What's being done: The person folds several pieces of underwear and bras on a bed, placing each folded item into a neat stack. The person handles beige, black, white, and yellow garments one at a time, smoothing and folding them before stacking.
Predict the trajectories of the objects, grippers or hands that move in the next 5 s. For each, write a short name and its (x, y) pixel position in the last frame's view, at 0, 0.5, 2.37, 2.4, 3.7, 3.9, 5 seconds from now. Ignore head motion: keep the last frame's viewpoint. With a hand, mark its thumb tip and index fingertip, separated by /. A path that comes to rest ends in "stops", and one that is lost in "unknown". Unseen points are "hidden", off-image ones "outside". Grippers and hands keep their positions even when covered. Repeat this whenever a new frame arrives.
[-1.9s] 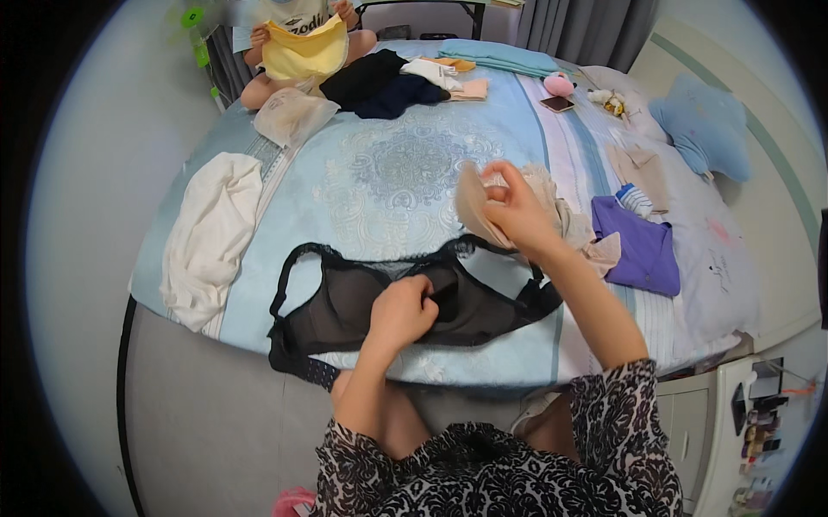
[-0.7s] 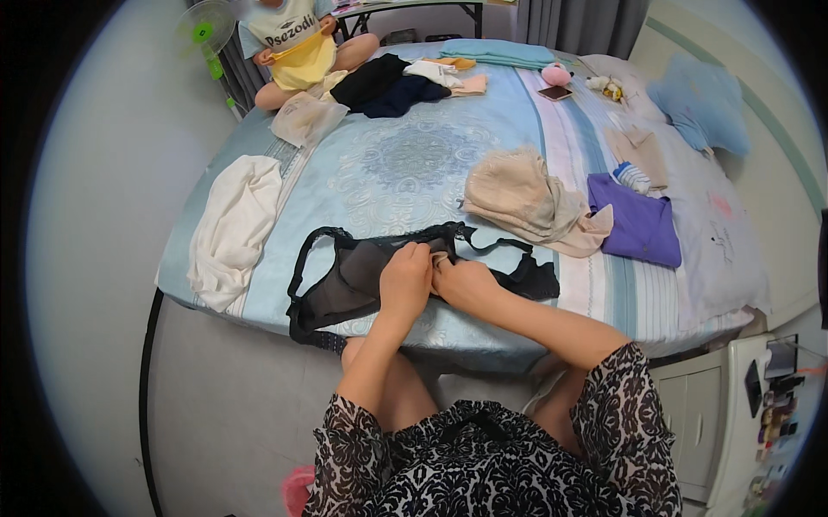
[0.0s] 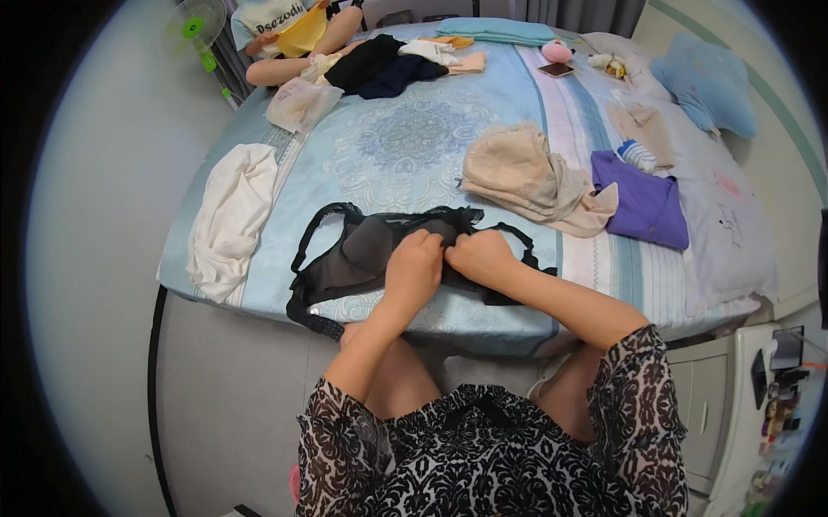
black lace bra: (388, 256) (381, 261) (384, 207) (389, 207) (591, 205) (598, 194) (676, 152)
left hand: (436, 250)/(437, 240) (430, 266)/(421, 252) (355, 217)/(348, 191) (357, 207)/(354, 186) (574, 295)/(582, 243) (506, 216)/(502, 210) (503, 164)/(489, 159)
right hand: (460, 256)/(462, 255) (472, 283)/(455, 278) (351, 157)/(336, 99) (355, 144)/(350, 74) (596, 226)/(594, 210) (632, 182)/(621, 160) (723, 152)/(704, 108)

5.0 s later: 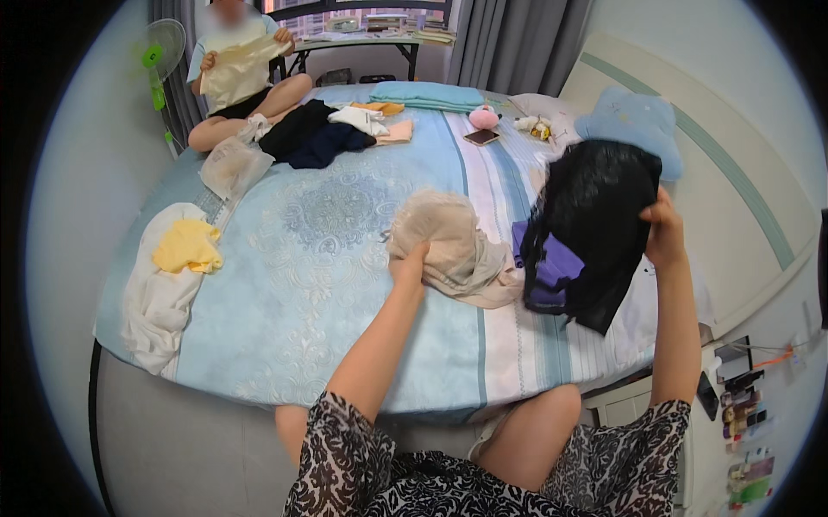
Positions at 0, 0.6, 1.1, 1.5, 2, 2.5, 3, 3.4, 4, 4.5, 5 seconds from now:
black lace bra: (598, 220) (617, 259) (582, 292) (435, 321) (411, 334) (402, 316) (392, 297) (424, 286) (504, 258) (408, 280) (496, 183)
stack of beige bras: (446, 246) (392, 280) (403, 320) (399, 277) (399, 277) (399, 277) (429, 344) (344, 237) (527, 331) (497, 280) (537, 172)
left hand: (424, 241)/(411, 235) (416, 317)/(429, 293) (442, 399)/(419, 327) (373, 331)/(370, 287) (382, 267)/(400, 218) (418, 388)/(434, 329) (412, 353)/(377, 292) (296, 237)/(309, 226) (451, 314)/(453, 269) (413, 410)/(365, 326) (427, 280)/(385, 230)
right hand: (646, 213)/(629, 171) (664, 260)/(656, 225) (636, 265)/(631, 263) (474, 344)/(463, 301) (442, 332)/(444, 322) (458, 320)/(471, 304) (446, 287)/(429, 293) (430, 336)/(409, 327) (448, 318)/(444, 279) (443, 344)/(421, 287) (488, 169)/(476, 160)

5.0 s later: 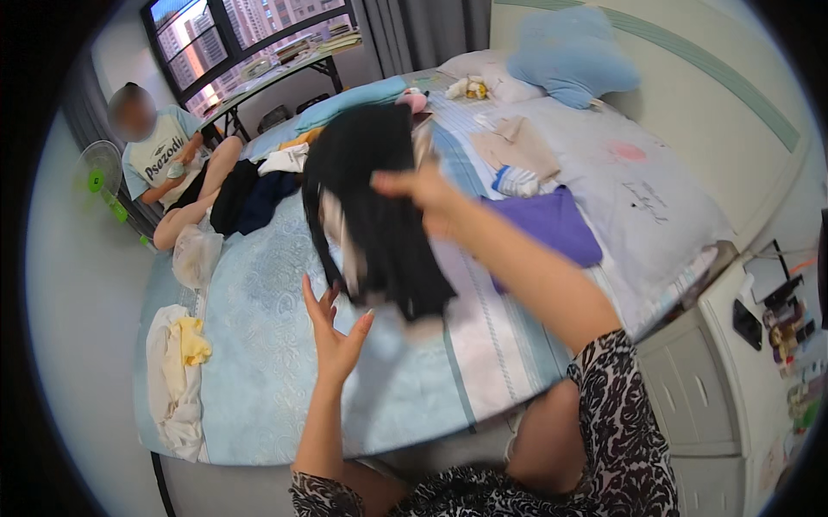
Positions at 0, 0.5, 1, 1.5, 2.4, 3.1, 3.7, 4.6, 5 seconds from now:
black lace bra: (373, 200) (481, 161) (467, 163) (452, 158) (460, 144) stops
stack of beige bras: (420, 162) (472, 136) (470, 132) (465, 129) hidden hidden (457, 149) stops
white shorts: (168, 368) (168, 368) (168, 368) (168, 368) (168, 368) (168, 368) (164, 403) (114, 391) (75, 323)
left hand: (368, 318)/(310, 283) (401, 378)/(377, 336) (397, 375)/(378, 334) (397, 377)/(378, 336) (409, 358)/(391, 324) (212, 367)/(205, 353) (193, 413)/(168, 391) unknown
right hand: (373, 180)/(363, 174) (495, 128)/(491, 125) (494, 140)/(494, 136) (474, 155)/(476, 146) (418, 240)/(418, 214) (426, 280)/(422, 253) (428, 281)/(424, 254) (421, 285)/(419, 261) (425, 292)/(424, 273)

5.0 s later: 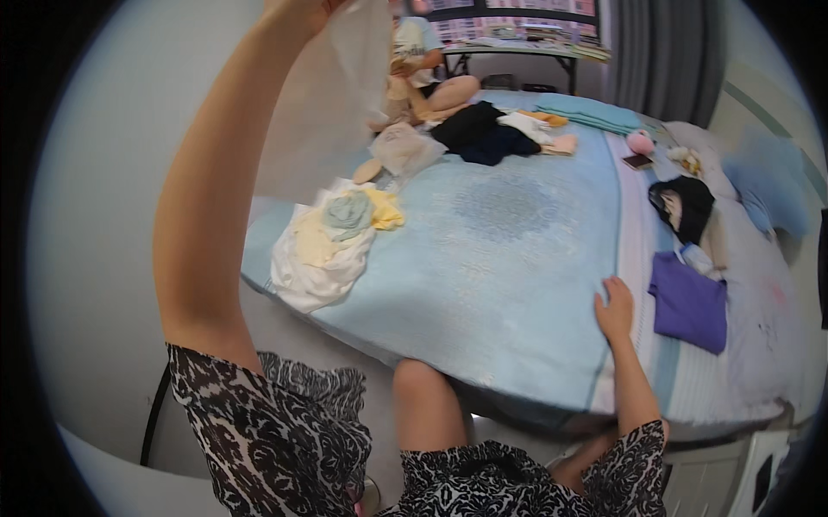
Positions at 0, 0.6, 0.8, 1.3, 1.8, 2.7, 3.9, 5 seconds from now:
white shorts: (323, 110) (537, 281) (507, 318) (523, 314) (582, 230) (562, 271) (562, 304) (551, 327)
left hand: outside (409, 303)/(414, 286) (438, 289)/(442, 265) (529, 283)/(533, 267) (492, 169)/(486, 161) (492, 180)/(506, 154) (458, 213)/(439, 219) (537, 270)/(533, 261)
right hand: (600, 295)/(607, 280) (639, 316)/(623, 314) (615, 312)/(609, 309) (581, 306)/(580, 285) (661, 206)/(671, 197) (679, 243)/(690, 241) (679, 209)/(672, 195) (597, 242)/(603, 242)

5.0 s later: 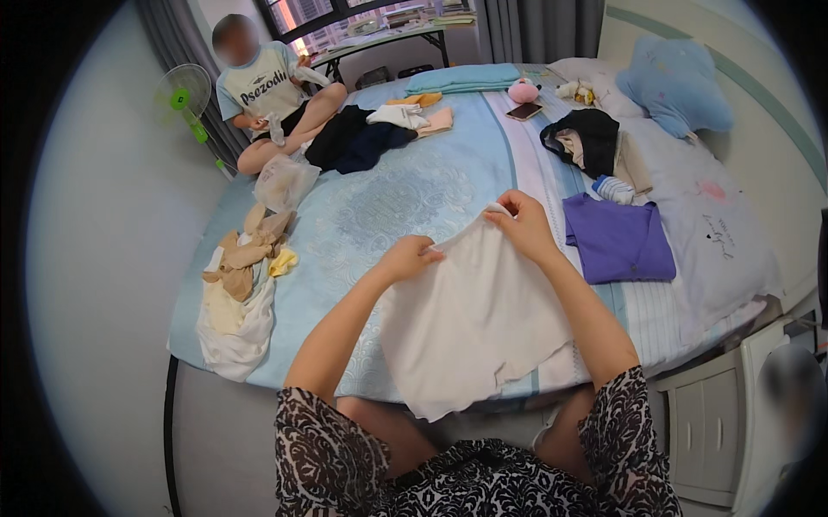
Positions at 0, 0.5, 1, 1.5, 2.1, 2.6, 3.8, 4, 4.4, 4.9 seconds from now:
white shorts: (472, 317) (434, 275) (418, 263) (455, 360) (462, 366) (419, 358) (436, 182) (451, 202) (468, 328) (462, 296)
left hand: (439, 263)/(434, 253) (412, 189)/(417, 177) (361, 171)/(377, 166) (433, 293)/(409, 215) (418, 302)/(406, 286) (370, 276)/(365, 242) (390, 166)/(382, 151) (403, 221)/(402, 199) (438, 383)/(456, 363) (428, 305)/(404, 277)
right hand: (489, 215)/(497, 212) (448, 241)/(432, 215) (431, 212)/(425, 182) (481, 218)/(467, 209) (517, 243)/(511, 231) (498, 251)/(526, 228) (485, 123)/(476, 107) (514, 196)/(509, 172) (538, 360)/(516, 343) (495, 281)/(512, 259)

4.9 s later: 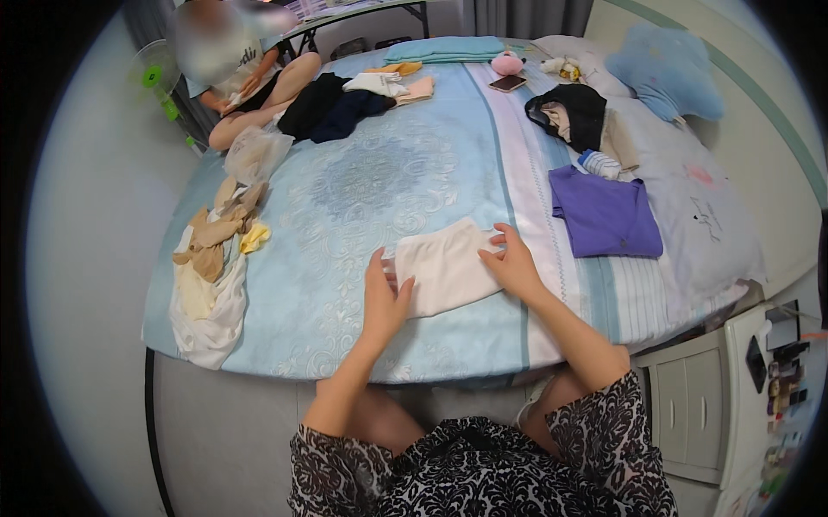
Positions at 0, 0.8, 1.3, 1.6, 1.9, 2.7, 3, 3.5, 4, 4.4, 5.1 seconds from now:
white shorts: (448, 268) (469, 204) (615, 205) (601, 206) (613, 211) stops
white socks: (246, 215) (246, 215) (246, 215) (246, 215) (246, 215) (246, 215) (246, 215) (246, 215) (258, 152) (433, 185) (432, 278)
left hand: (408, 278)/(383, 249) (381, 289)/(362, 268) (395, 289)/(380, 265) (388, 292)/(374, 270) (394, 292)/(384, 276) (373, 251)/(374, 235) (373, 259)/(377, 232) (231, 206)/(214, 202) (243, 136)/(237, 130) (379, 203)/(370, 195) (391, 294)/(377, 275)
right hand: (480, 252)/(496, 230) (461, 173)/(472, 156) (635, 183)/(639, 184) (627, 183)/(645, 175) (578, 222)/(589, 192) (444, 235)/(442, 207) (451, 228)/(446, 207) (456, 229)/(451, 211) (458, 227)/(453, 213) (469, 261)/(485, 222) (486, 282)/(493, 266)

